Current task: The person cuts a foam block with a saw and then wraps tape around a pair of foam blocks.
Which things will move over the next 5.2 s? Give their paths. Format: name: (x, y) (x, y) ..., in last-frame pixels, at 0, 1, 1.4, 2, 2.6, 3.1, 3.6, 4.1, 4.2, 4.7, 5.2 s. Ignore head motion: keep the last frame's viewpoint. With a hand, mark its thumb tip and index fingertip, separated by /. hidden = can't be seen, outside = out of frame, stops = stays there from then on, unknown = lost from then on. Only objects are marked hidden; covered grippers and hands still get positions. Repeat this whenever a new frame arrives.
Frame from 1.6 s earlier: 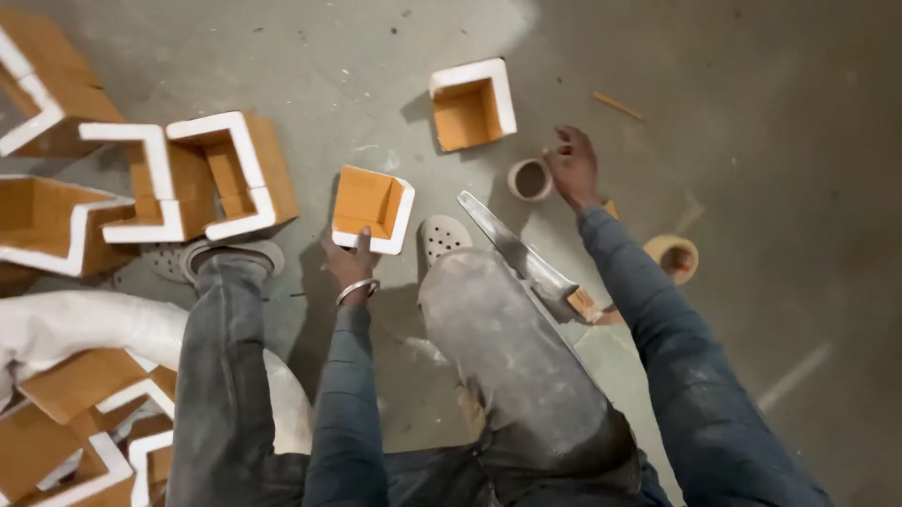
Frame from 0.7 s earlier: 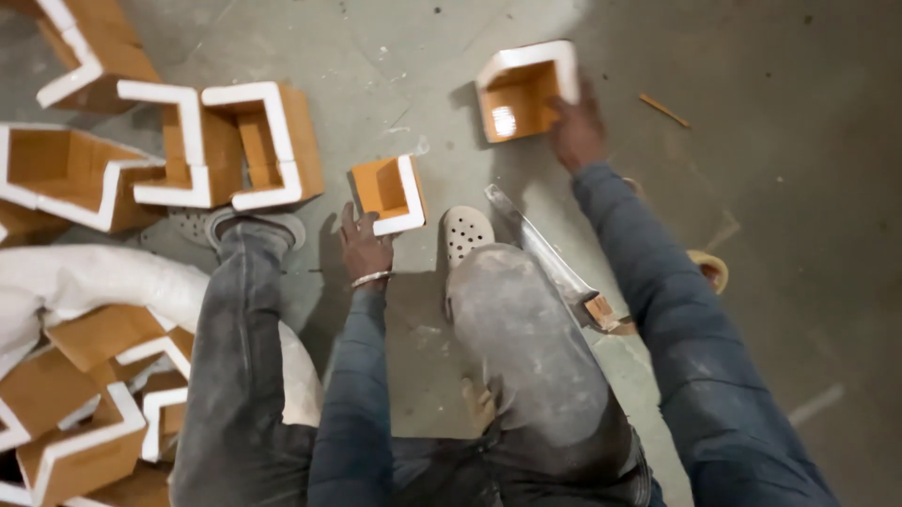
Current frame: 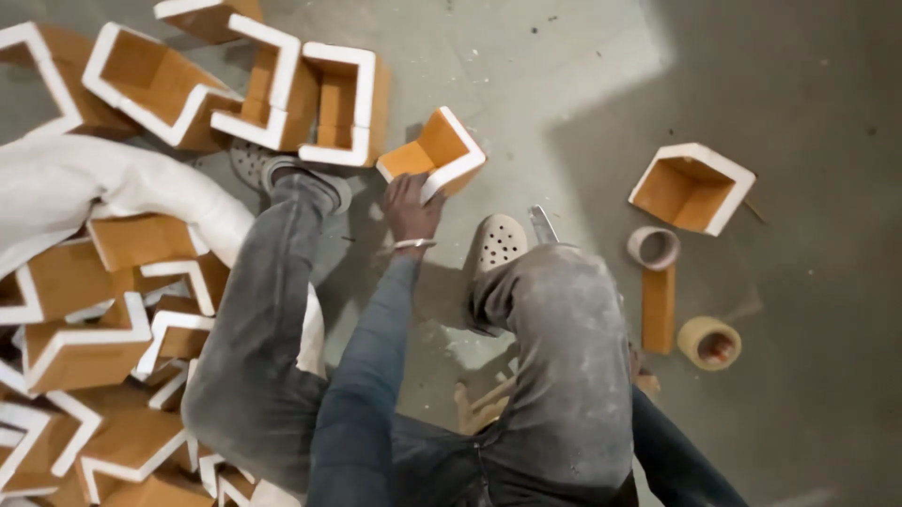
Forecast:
small foam corner block with cardboard backing: (435, 155) (478, 108) (476, 105) (479, 102) stops
hand saw with wooden handle: (544, 230) (534, 135) (498, 110) (495, 105) (494, 106) (493, 106) (497, 105) stops
left hand: (441, 194)/(425, 176) (479, 137)/(482, 118) (486, 142)/(481, 128) (484, 142)/(482, 113) (489, 153)/(476, 111) (487, 143)/(482, 124) (487, 143)/(481, 125) (490, 150)/(476, 112) (483, 137)/(465, 115) (438, 159)/(472, 123) (436, 158)/(473, 122)
right hand: (594, 341)/(603, 321) (529, 215)/(539, 191) (508, 183)/(516, 170) (506, 180)/(516, 170) (507, 179)/(517, 168) stops

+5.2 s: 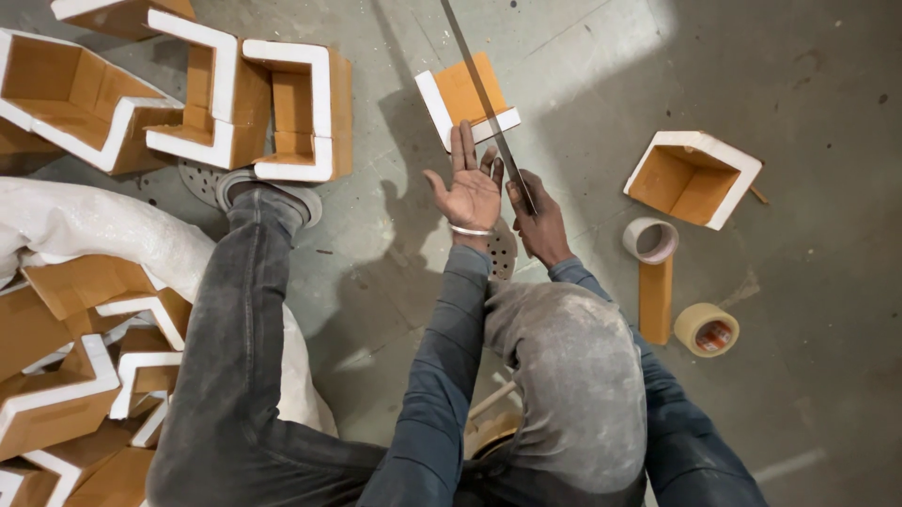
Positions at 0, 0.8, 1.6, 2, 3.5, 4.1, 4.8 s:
hand saw with wooden handle: (486, 106) (484, 107) (483, 103) (484, 103) (469, 87) (463, 87) (457, 88)
left hand: (419, 169)/(456, 124) (417, 173)/(461, 124) (415, 172)/(461, 117) (414, 168)/(461, 115) (487, 171)/(458, 119) stops

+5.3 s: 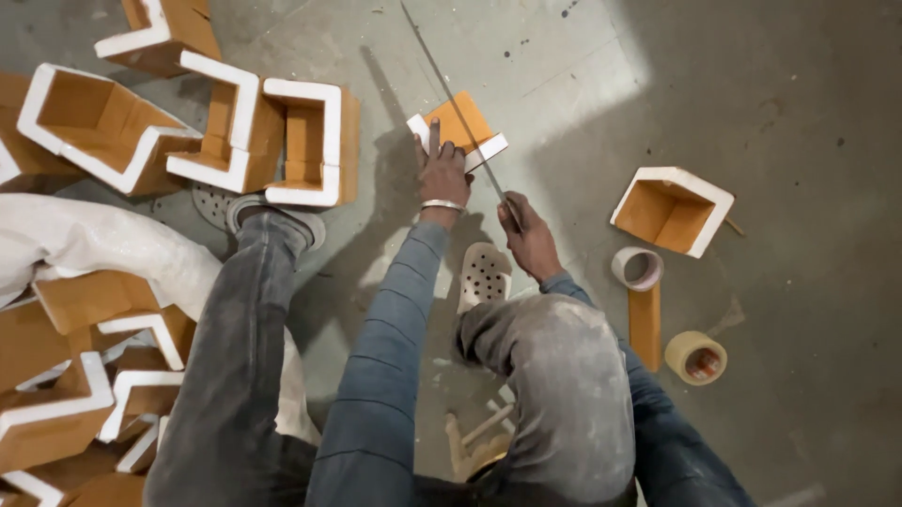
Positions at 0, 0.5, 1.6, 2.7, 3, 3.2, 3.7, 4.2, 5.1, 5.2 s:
left hand: (471, 178)/(458, 150) (466, 167)/(464, 152) (462, 164)/(461, 155) (462, 165)/(462, 156) (462, 165)/(463, 155) (462, 164)/(462, 155) (460, 163)/(463, 156) (461, 169)/(460, 156) (458, 162)/(461, 153) (459, 160)/(463, 154)
right hand: (500, 211)/(507, 195) (492, 212)/(500, 199) (495, 210)/(503, 200) (495, 208)/(503, 198) (495, 207)/(504, 197) (495, 207)/(503, 196) (497, 209)/(505, 202) (486, 196)/(494, 183) (498, 210)/(505, 198) (492, 194)/(498, 183)

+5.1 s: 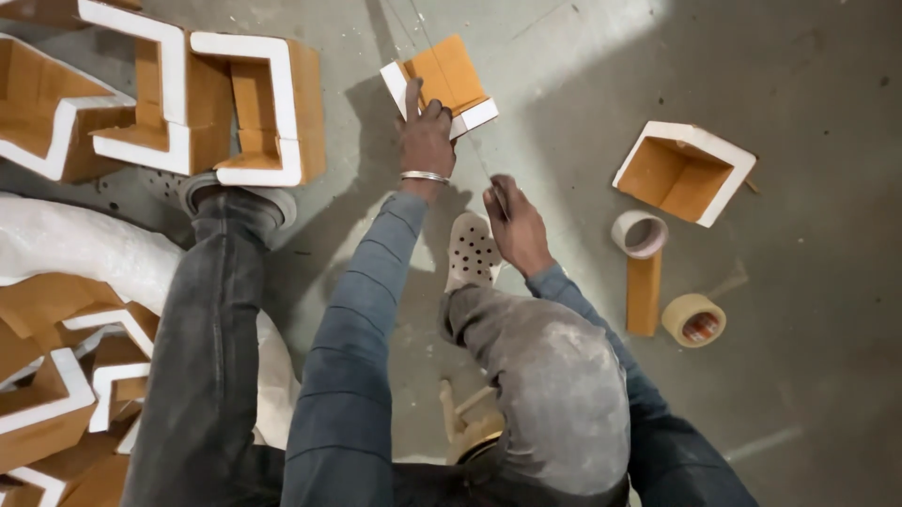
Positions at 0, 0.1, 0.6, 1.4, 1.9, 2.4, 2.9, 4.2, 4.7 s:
small foam corner block with cardboard backing: (440, 87) (442, 89) (442, 97) (443, 106) (469, 162) (447, 131) (434, 119) (436, 123) (426, 125)
hand saw with wooden handle: (450, 93) (448, 79) (442, 91) (433, 72) (444, 144) (426, 131) (417, 115) (406, 87) (461, 167)
left hand: (443, 133)/(446, 123) (444, 132)/(447, 124) (446, 146)/(444, 121) (445, 129)/(437, 113) (465, 169)/(460, 125) (403, 82)/(405, 111) (380, 62)/(387, 102) (378, 68)/(385, 101) (377, 74)/(381, 103)
right hand: (488, 194)/(495, 179) (481, 174)/(488, 160) (474, 188)/(481, 165) (474, 162)/(474, 141) (485, 202)/(492, 187) (476, 208)/(485, 188) (460, 189)/(468, 173) (470, 187)/(474, 154) (510, 244)/(515, 215)

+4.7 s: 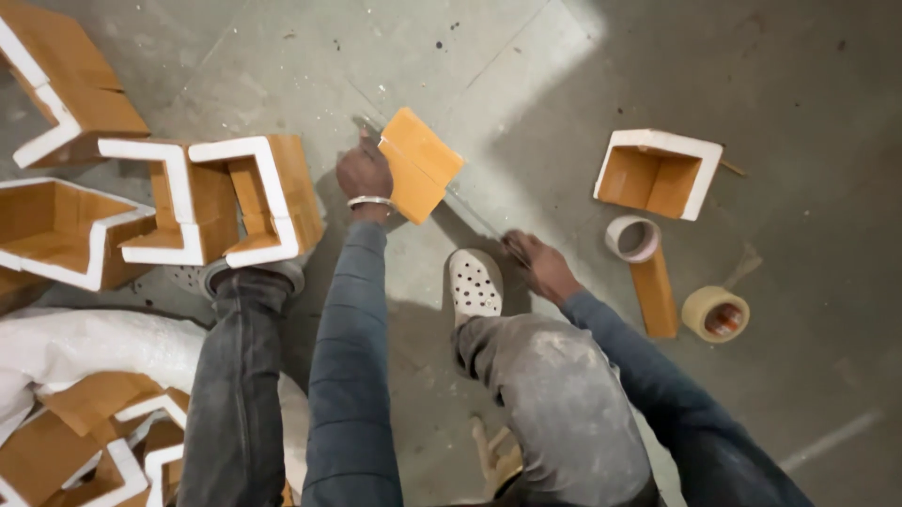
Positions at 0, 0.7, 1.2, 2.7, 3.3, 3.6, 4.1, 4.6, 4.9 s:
small foam corner block with cardboard backing: (414, 163) (398, 176) (404, 192) (408, 163) (403, 139) stops
larger foam corner block with cardboard backing: (657, 173) (657, 173) (657, 173) (655, 151) (654, 160) (526, 202) (444, 218) (353, 191) (341, 185)
hand saw with wooden handle: (450, 194) (492, 229) (558, 246) (533, 221) stops
left hand: (366, 128)/(374, 152) (350, 129)/(361, 157) (375, 172)/(371, 178) (412, 219)/(401, 206) (377, 208)/(374, 176) (435, 200)/(448, 178) (439, 236)/(397, 200) (406, 211)/(402, 208) (412, 204)/(414, 205)
right hand: (510, 259)/(509, 232) (564, 289)/(558, 270) (598, 302)/(596, 274) (619, 196)/(620, 153) (682, 180)/(705, 161) (585, 173)/(583, 151) (491, 177)/(483, 147) (389, 146)/(373, 101) (373, 145)/(358, 107)

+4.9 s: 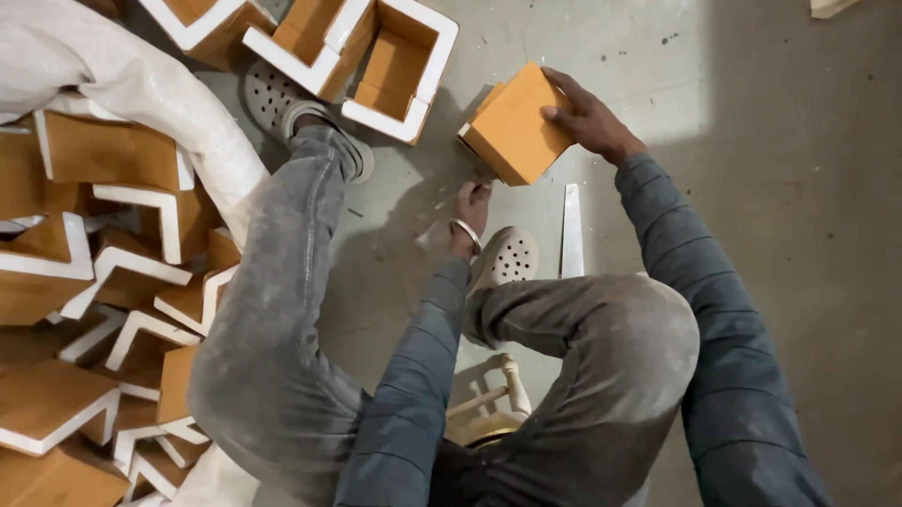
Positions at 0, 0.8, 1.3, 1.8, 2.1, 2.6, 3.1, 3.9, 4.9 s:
small foam corner block with cardboard backing: (476, 120) (481, 136) (465, 161) (458, 159) (456, 161) (455, 157) (456, 156) (470, 145) (464, 159)
larger foam corner block with cardboard backing: (524, 124) (528, 137) (531, 178) (525, 165) (521, 173) (525, 173) (524, 175) (548, 168) (534, 178)
left hand: (487, 183)/(483, 185) (461, 152)/(466, 146) (486, 164)/(438, 143) (482, 171)/(468, 127) (479, 169)/(466, 127) (480, 165)/(469, 121) (480, 213)/(468, 126) (495, 194)/(450, 129) (499, 179)/(455, 139)
right hand: (544, 111)/(543, 71) (528, 145)/(553, 75) (587, 165)/(563, 155) (527, 181)/(576, 145) (522, 192)/(573, 158) (525, 197)/(581, 159) (527, 199)/(580, 156) (543, 209)/(586, 173) (538, 201)/(567, 164)

